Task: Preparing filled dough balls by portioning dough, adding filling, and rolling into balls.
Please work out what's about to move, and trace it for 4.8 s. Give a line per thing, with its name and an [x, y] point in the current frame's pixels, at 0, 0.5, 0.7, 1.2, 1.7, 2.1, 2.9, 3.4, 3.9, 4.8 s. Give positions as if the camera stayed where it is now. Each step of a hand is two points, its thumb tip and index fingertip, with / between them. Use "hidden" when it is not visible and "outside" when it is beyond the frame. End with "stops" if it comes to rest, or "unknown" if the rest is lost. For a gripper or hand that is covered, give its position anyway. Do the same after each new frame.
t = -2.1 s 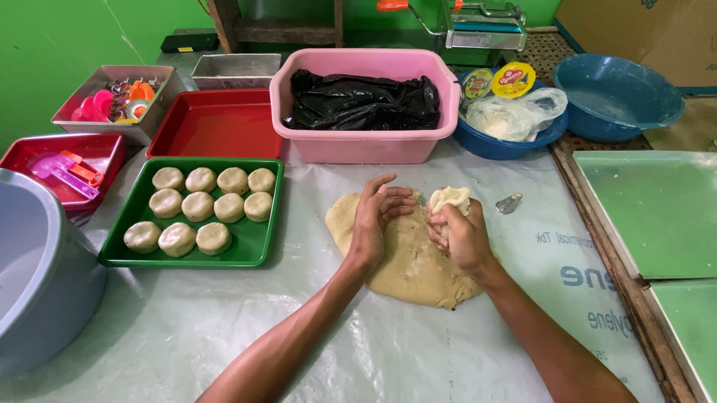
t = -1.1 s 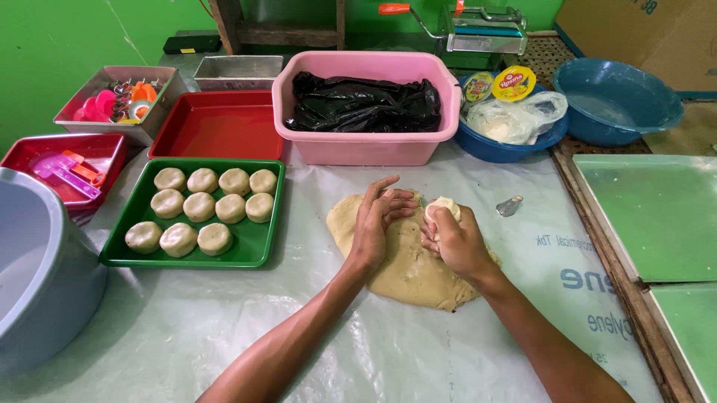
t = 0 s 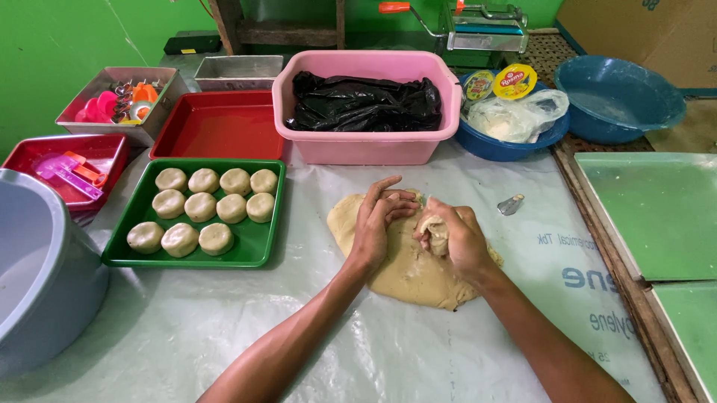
small piece of pale dough: [435, 229] [442, 228] [449, 232] [449, 227] [444, 229] [436, 204] [391, 218] [386, 217] [393, 220] [456, 232]
left hand: [393, 197]/[399, 178] [395, 195]/[400, 178] [394, 194]/[401, 179] [393, 195]/[404, 181] [394, 195]/[406, 184] [389, 191]/[403, 182] [389, 181]/[401, 170] [408, 193]/[403, 169] [395, 183]/[408, 182] [381, 188]/[402, 166]
right hand: [435, 200]/[418, 230] [440, 215]/[415, 204] [439, 217]/[427, 217] [450, 189]/[426, 226] [442, 185]/[426, 208] [432, 199]/[431, 166] [398, 234]/[401, 180] [420, 215]/[436, 165] [419, 221]/[422, 187] [454, 195]/[445, 242]

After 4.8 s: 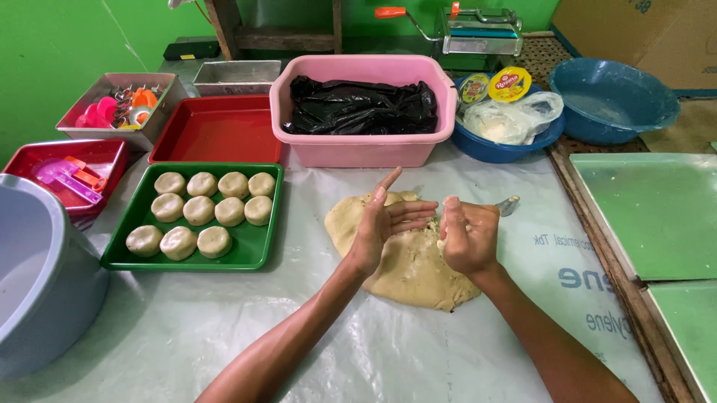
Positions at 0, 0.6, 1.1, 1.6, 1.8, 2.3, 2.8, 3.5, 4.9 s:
small piece of pale dough: [454, 233] [395, 230] [380, 222] [378, 218] [379, 219] [378, 219] [379, 218] [406, 226] [395, 225]
left hand: [379, 190]/[400, 168] [400, 199]/[400, 170] [401, 194]/[397, 177] [396, 206]/[394, 180] [398, 206]/[397, 182] [397, 202]/[396, 185] [399, 205]/[401, 189] [421, 209]/[427, 197] [394, 213]/[398, 175]
right hand: [451, 196]/[443, 243] [388, 245]/[392, 217] [415, 218]/[427, 227] [414, 265]/[414, 254] [412, 260]/[420, 254] [413, 263]/[414, 257] [417, 268]/[418, 264] [413, 223]/[416, 217] [434, 222]/[425, 191]

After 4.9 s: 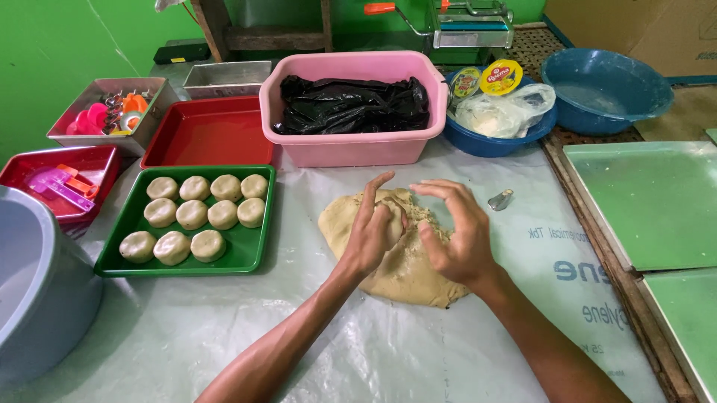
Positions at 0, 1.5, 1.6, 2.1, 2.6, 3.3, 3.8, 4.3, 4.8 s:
small piece of pale dough: [389, 223] [396, 219] [387, 216] [380, 216] [385, 214] [464, 221] [389, 224] [378, 220] [375, 221]
left hand: [388, 212]/[392, 173] [386, 190]/[399, 172] [400, 195]/[397, 171] [401, 195]/[400, 183] [372, 185]/[391, 168] [378, 184]/[400, 177] [380, 186]/[393, 167] [394, 194]/[391, 173] [371, 183]/[392, 185]
right hand: [427, 220]/[417, 189] [395, 237]/[393, 209] [394, 227]/[392, 201] [402, 221]/[404, 188] [399, 224]/[401, 188] [450, 187]/[444, 232] [394, 240]/[388, 194] [394, 226]/[411, 185] [398, 226]/[401, 197]

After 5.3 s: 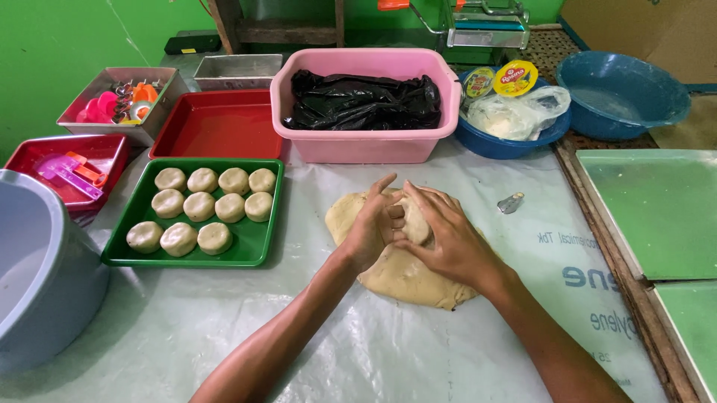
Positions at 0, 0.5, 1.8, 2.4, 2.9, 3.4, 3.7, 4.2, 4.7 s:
small piece of pale dough: [413, 221] [421, 217] [400, 229] [404, 221] [414, 210] [415, 212] [413, 216] stops
left hand: [400, 196]/[398, 170] [408, 207]/[402, 170] [402, 195]/[391, 177] [385, 182]/[388, 177] [417, 214]/[401, 178] [411, 212]/[396, 164] [415, 233]/[394, 169] [415, 226]/[403, 171] [404, 198]/[395, 177]
right hand: [394, 241]/[405, 181] [409, 234]/[407, 184] [397, 250]/[403, 195] [393, 241]/[398, 201] [411, 225]/[415, 202] [413, 240]/[419, 178] [409, 237]/[404, 193] [406, 255]/[405, 188] [415, 231]/[408, 198]

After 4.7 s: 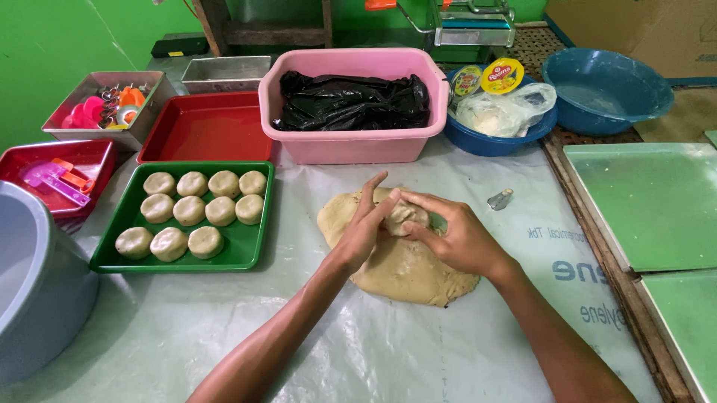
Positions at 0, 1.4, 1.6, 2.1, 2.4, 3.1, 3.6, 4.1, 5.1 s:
small piece of pale dough: [404, 217] [411, 219] [413, 218] [404, 210] [411, 208] [406, 223] [414, 206] [427, 210] [421, 223]
left hand: [395, 196]/[386, 175] [404, 213]/[397, 183] [406, 215]/[399, 186] [407, 222]/[387, 175] [415, 221]/[396, 174] [404, 210]/[395, 177] [399, 203]/[386, 167] [415, 226]/[399, 177] [412, 223]/[402, 184]
right hand: [406, 229]/[399, 196] [411, 212]/[407, 201] [413, 214]/[412, 202] [414, 230]/[423, 215] [417, 213]/[438, 235] [411, 226]/[432, 231] [418, 214]/[421, 225] [414, 221]/[422, 212] [416, 228]/[425, 228]

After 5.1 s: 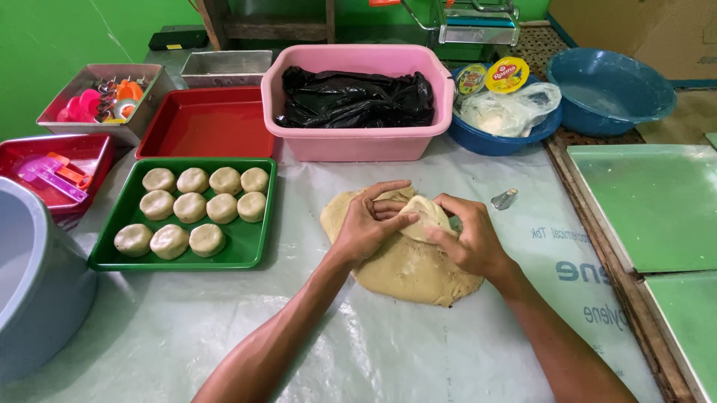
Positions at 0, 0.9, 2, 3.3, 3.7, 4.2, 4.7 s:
left hand: [415, 220]/[405, 180] [402, 206]/[389, 170] [401, 200]/[392, 172] [415, 226]/[405, 178] [412, 231]/[404, 175] [416, 228]/[409, 178] [404, 205]/[404, 174]
right hand: [420, 225]/[428, 225] [424, 209]/[439, 240] [434, 198]/[430, 219] [420, 214]/[435, 224] [421, 211]/[439, 233] [423, 218]/[440, 245] [430, 211]/[453, 245]

